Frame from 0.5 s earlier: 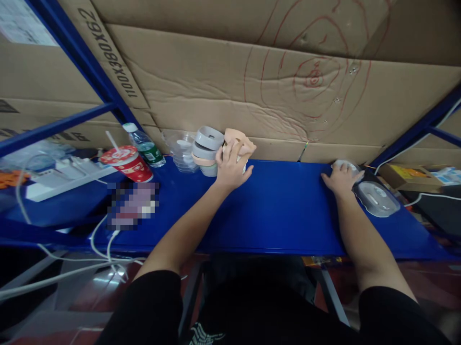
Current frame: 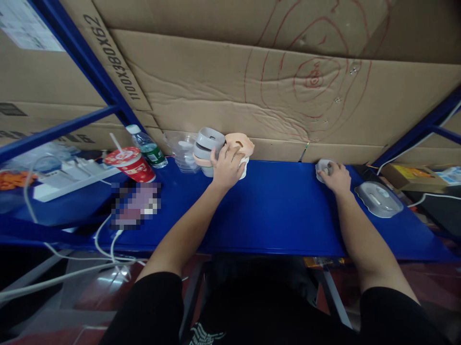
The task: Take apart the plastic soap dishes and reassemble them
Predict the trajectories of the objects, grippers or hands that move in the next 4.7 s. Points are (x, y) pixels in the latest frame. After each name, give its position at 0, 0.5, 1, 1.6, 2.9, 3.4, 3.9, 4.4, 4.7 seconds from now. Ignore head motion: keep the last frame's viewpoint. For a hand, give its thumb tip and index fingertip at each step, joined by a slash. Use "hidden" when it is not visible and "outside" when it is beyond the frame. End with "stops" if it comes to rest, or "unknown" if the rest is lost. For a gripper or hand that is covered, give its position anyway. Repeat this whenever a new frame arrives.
pink soap dish base: (240, 145) (239, 144) (209, 129) (217, 133) (222, 134) (208, 122) (207, 126) (224, 133) (236, 138)
clear soap dish lid: (325, 169) (305, 168) stops
gray soap dish base: (324, 172) (305, 172) stops
gray soap dish base: (210, 139) (210, 139) (210, 139) (215, 148) (211, 142) (205, 144) (203, 144) (207, 141) (210, 140)
left hand: (244, 162)/(245, 156) (239, 158)/(243, 153) (218, 144)/(211, 130) (226, 148)/(212, 129) (226, 148)/(210, 135) (212, 142)/(198, 136) (211, 141)/(192, 132) (217, 143)/(202, 133) (222, 146)/(210, 134)
right hand: (318, 171)/(328, 164) (301, 175)/(306, 163) stops

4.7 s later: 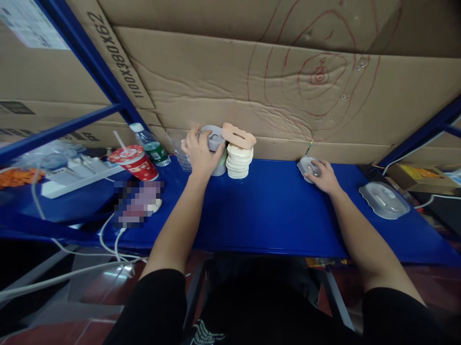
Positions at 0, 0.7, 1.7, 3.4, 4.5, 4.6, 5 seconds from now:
pink soap dish base: (238, 136) (239, 128) (217, 183) stops
clear soap dish lid: (308, 167) (308, 167) (307, 168) (177, 142) (181, 140) stops
gray soap dish base: (308, 171) (308, 171) (307, 172) (284, 187) (276, 181) (278, 183) (275, 178)
left hand: (224, 145)/(212, 133) (227, 137)/(227, 134) (206, 187)/(208, 187) (164, 132)/(159, 124) (260, 185)/(260, 167) (265, 192)/(265, 169) (261, 196)/(257, 183)
right hand: (304, 174)/(310, 162) (304, 174)/(310, 162) (303, 175)/(309, 163) (286, 187)/(285, 174) (290, 178)/(289, 180) (294, 172)/(293, 180) (295, 174)/(282, 173)

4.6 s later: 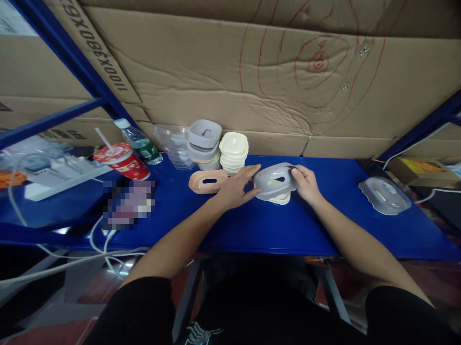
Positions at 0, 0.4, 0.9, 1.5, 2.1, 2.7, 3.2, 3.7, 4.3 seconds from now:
gray soap dish base: (275, 180) (271, 176) (221, 174) (209, 178) (218, 184) (206, 180) stops
cream soap dish insert: (278, 197) (278, 197) (272, 190) (272, 190) (256, 141) (231, 141) stops
clear soap dish lid: (385, 195) (385, 195) (385, 195) (385, 195) (385, 195) (385, 195) (385, 195) (336, 191) (278, 186)
gray soap dish base: (385, 198) (385, 198) (385, 198) (385, 198) (385, 198) (385, 198) (385, 198) (338, 195) (278, 190)
left hand: (260, 191)/(261, 166) (257, 195)/(252, 181) (209, 168)/(198, 175) (197, 177)/(191, 173) (228, 164)/(222, 168) (252, 187)/(247, 187) (253, 189)/(250, 187) (255, 193)/(251, 189) (257, 194)/(256, 184)
right hand: (291, 169)/(290, 177) (292, 171)/(279, 169) (275, 194)/(272, 179) (280, 207)/(270, 183) (252, 155)/(261, 143) (225, 149)/(239, 130) (296, 153)/(313, 136) unknown

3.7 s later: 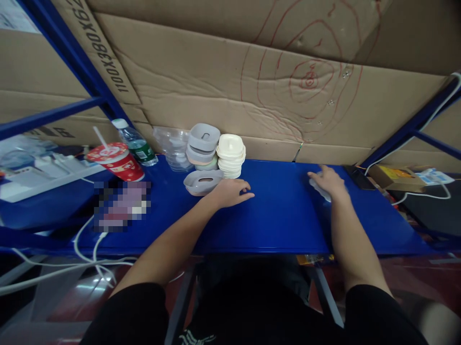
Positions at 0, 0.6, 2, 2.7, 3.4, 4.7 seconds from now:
clear soap dish lid: (323, 192) (274, 188) (167, 138) (172, 137) stops
gray soap dish base: (324, 196) (273, 192) (276, 191) (271, 188) (267, 191) (212, 167)
cream soap dish insert: hidden hidden hidden hidden (263, 205) (264, 196)
left hand: (252, 195)/(248, 192) (253, 196)/(253, 186) (179, 133)/(162, 128) (267, 204)/(268, 183) (261, 205)/(264, 180) (195, 160)/(187, 170)

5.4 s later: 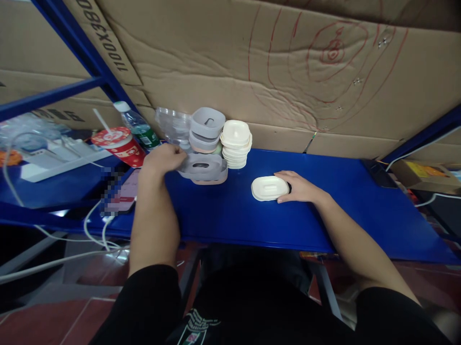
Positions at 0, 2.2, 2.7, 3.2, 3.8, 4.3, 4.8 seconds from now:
cream soap dish insert: (270, 188) (239, 122) (239, 129) (238, 130) (238, 130) (238, 130) (290, 147)
right hand: (277, 204)/(271, 176) (229, 137)/(241, 136) (234, 141)/(252, 124) (265, 162)/(270, 153) (257, 165)/(260, 153) (242, 144)/(243, 136) (283, 158)/(286, 156)

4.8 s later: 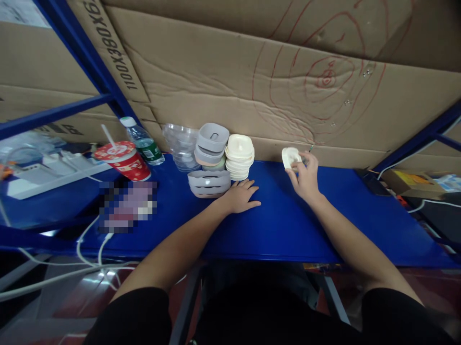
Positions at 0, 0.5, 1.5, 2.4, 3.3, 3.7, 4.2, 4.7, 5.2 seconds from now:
gray soap dish base: (209, 179) (209, 179) (224, 181) (278, 179) (277, 186) (272, 187) stops
cream soap dish insert: (292, 159) (280, 186) (281, 183) (287, 189) stops
left hand: (260, 203)/(257, 188) (258, 186)/(255, 180) (232, 176)/(220, 179) (273, 206)/(264, 200) (264, 201)/(259, 181) (260, 199)/(258, 186) (233, 190)/(225, 188) (223, 158)/(213, 161) (201, 142)/(180, 123)
right hand: (285, 170)/(288, 168) (268, 200)/(269, 189) (271, 197)/(270, 185) (266, 206)/(283, 169) (279, 199)/(276, 173) (273, 204)/(270, 175) stops

